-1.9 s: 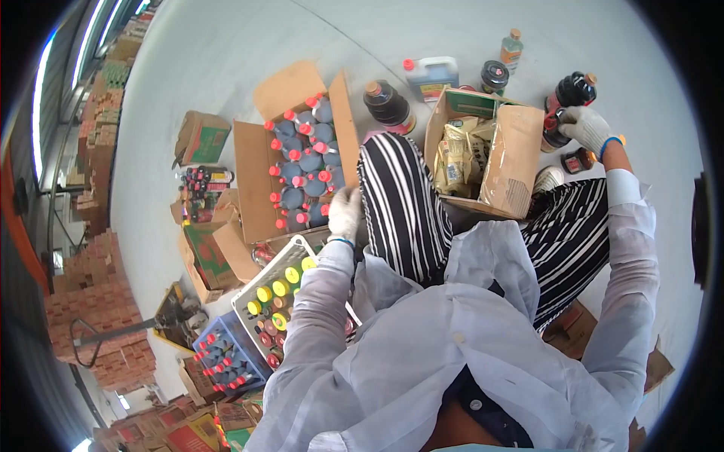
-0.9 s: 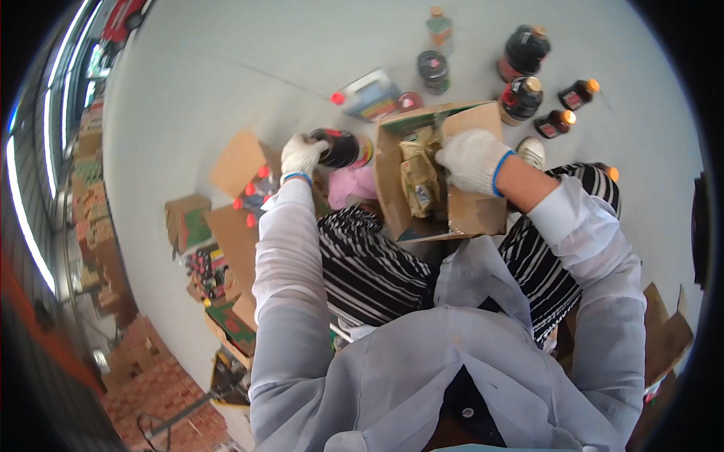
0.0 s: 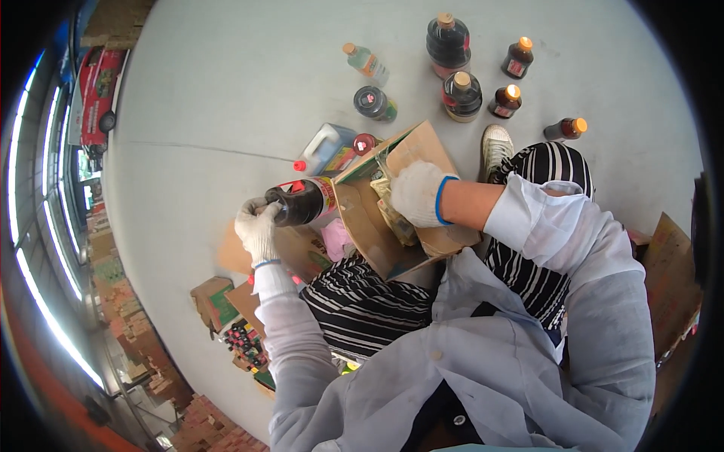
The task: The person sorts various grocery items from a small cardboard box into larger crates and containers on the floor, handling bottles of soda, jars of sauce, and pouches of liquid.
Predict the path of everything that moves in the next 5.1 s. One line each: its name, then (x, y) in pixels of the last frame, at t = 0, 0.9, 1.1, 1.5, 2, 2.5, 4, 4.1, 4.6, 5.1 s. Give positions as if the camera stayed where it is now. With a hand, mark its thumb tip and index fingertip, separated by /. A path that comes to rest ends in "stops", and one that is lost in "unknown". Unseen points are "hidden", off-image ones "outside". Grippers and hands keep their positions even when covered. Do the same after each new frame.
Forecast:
large dark soy sauce bottle: (300, 201) (385, 75) (405, 76) (407, 76) (395, 77) stops
red-lidded sauce jar with yellow label: (364, 145) (364, 145) (364, 145) (364, 145) (364, 145) (364, 145) (362, 148) (367, 151) (368, 144) (324, 175)
left hand: (275, 205)/(266, 203) (354, 58)/(339, 53) (392, 62)/(379, 56) (388, 66)/(371, 56) (311, 183)/(305, 170) (364, 222)/(354, 212) (430, 265)/(431, 255) (431, 262)/(431, 253) (420, 257)/(419, 244) (322, 220)/(280, 205)
right hand: (410, 210)/(412, 203) (411, 224)/(409, 219) (419, 227)/(420, 224) (426, 224)/(425, 219) (417, 216)/(416, 209) (417, 215)/(418, 209) (365, 154)/(376, 146) (368, 152)/(378, 144) (364, 138)/(375, 129) (361, 129)/(353, 129)

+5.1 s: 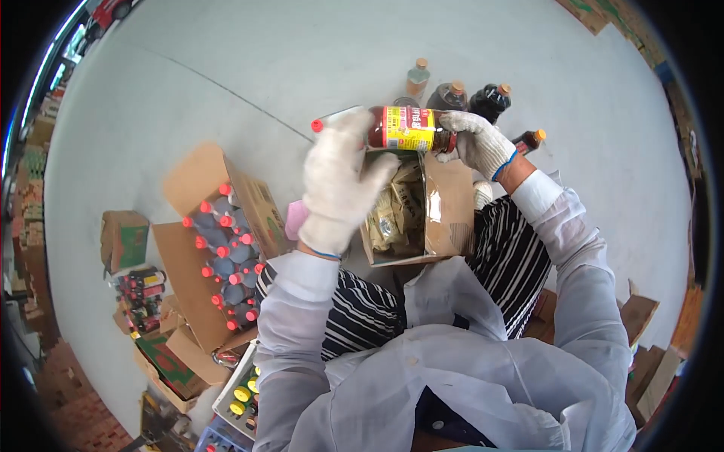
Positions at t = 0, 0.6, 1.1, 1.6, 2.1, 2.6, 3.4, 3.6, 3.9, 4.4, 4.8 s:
red-lidded sauce jar with yellow label: (409, 129) (404, 199) (366, 197) (346, 250) (382, 305) (203, 390) (236, 430) (244, 426) (245, 426) (254, 421) (262, 439)
left hand: (390, 163)/(376, 122) (410, 227)/(398, 186) (381, 216)/(376, 193) (364, 264)/(308, 231) (358, 331)/(338, 312) (199, 410)/(202, 402) (231, 434)/(233, 443) (239, 428)/(240, 440) (239, 428)/(239, 437) (246, 423)/(239, 428) (256, 440)/(247, 447)
right hand: (448, 118)/(433, 116) (415, 194)/(404, 177) (383, 243)/(367, 170) (379, 281)/(343, 234) (391, 276)/(357, 265) (381, 245)/(370, 239) (394, 231)/(386, 226) (395, 230)/(387, 225) (395, 230)/(387, 224) (394, 232)/(387, 228) (394, 237)/(388, 232)

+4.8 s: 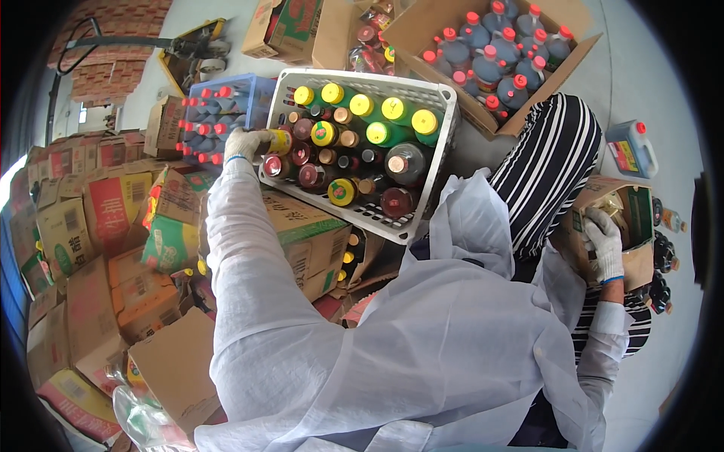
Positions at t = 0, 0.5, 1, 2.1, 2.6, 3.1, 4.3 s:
red-lidded sauce jar with yellow label: (276, 142) (276, 131) (284, 114) (301, 154) (309, 160) (313, 152) hidden
left hand: (272, 136)/(252, 131) (269, 122)/(250, 124) (276, 102)/(255, 97) (286, 144)/(283, 138) (307, 148)/(299, 146) (303, 137)/(298, 133) (651, 171)/(649, 168)
right hand: (588, 222)/(586, 212) (590, 224)/(587, 215) (590, 230)/(589, 223) (586, 225)/(586, 216) (585, 228)/(586, 218) (585, 230)/(586, 220) (601, 269)/(602, 262)

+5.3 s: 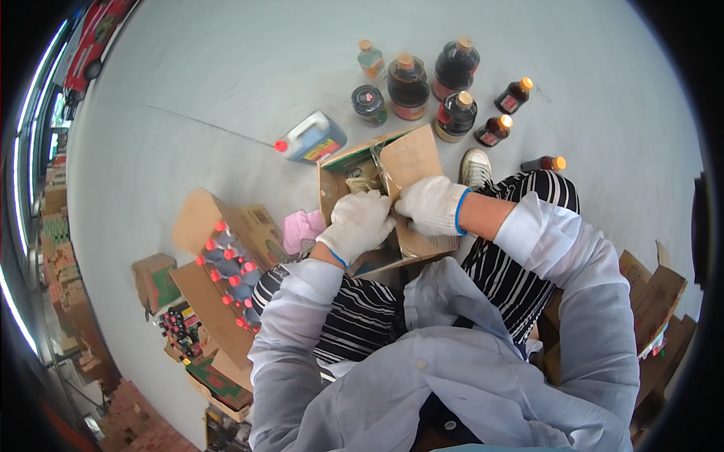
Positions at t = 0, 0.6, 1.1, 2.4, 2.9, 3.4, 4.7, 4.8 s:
small cardboard box of pouches: (388, 200) (364, 210) (365, 203) (360, 250) stops
soybean paste jar with green and yellow label: (369, 105) (372, 103) (372, 104) (321, 162) (312, 153) (321, 150) (329, 175) (328, 174)
left hand: (391, 217)/(379, 208) (332, 190)/(321, 182) (351, 199)/(334, 184) (258, 162)/(304, 135) (247, 169)/(284, 136) (259, 171)/(305, 137) (334, 202)/(308, 148) (331, 200)/(308, 147)
right hand: (415, 218)/(413, 212) (385, 128)/(369, 93) (380, 113)/(365, 91) (346, 94)/(331, 78) (334, 63)/(311, 73) (340, 48)/(314, 67) (324, 74)/(299, 102) (322, 75)/(299, 102)

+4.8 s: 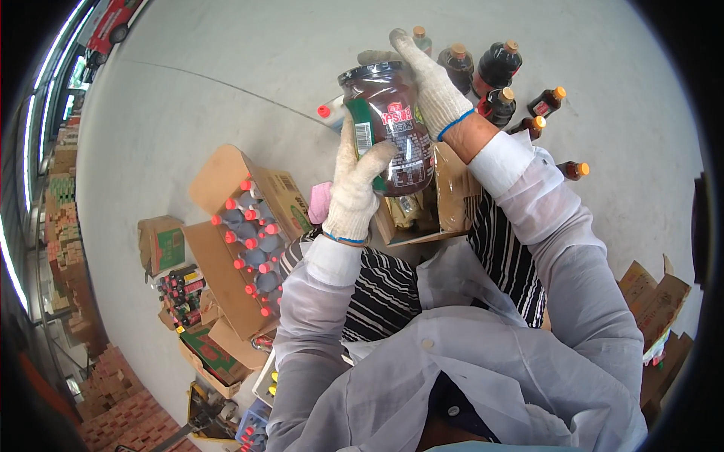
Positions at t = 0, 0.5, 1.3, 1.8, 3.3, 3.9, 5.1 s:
soybean paste jar with green and yellow label: (389, 129) (384, 127) (373, 125) (372, 133) (374, 143) (385, 152) (379, 153)
left hand: (391, 151)/(369, 102) (372, 139)/(370, 112) (329, 131)/(364, 114) (300, 143)/(370, 121) (313, 135)/(393, 122) (349, 144)/(379, 134) (337, 139)/(370, 130)
right hand: (399, 37)/(364, 62) (392, 41)/(361, 63) (378, 61)/(359, 62) (387, 52)/(352, 65) (377, 77)/(349, 75) (363, 92)/(354, 97) (366, 84)/(349, 81)

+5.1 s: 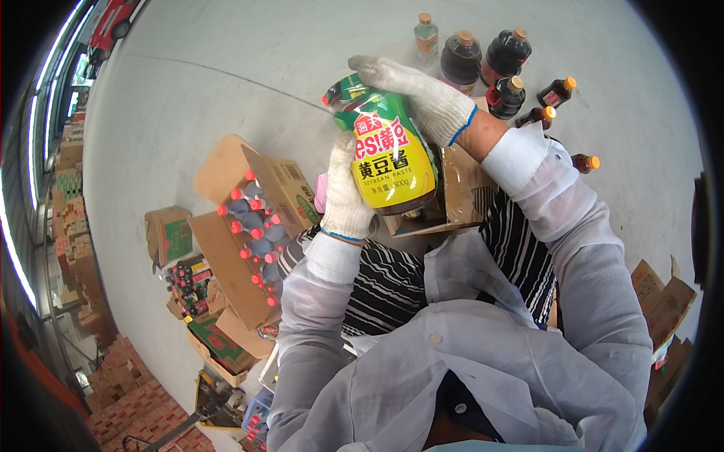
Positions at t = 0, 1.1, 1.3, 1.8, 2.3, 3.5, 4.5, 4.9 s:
left hand: (339, 129)/(373, 120) (336, 122)/(374, 112) (336, 122)/(375, 113) (337, 125)/(376, 114) (335, 125)/(372, 116) (320, 126)/(367, 115) (344, 119)/(383, 117) unknown
right hand: (366, 72)/(350, 70) (360, 72)/(346, 95) (360, 73)/(347, 95) (359, 78)/(352, 92) (358, 81)/(352, 94) (367, 73)/(352, 98) (372, 77)/(362, 105) (372, 78)/(362, 103)

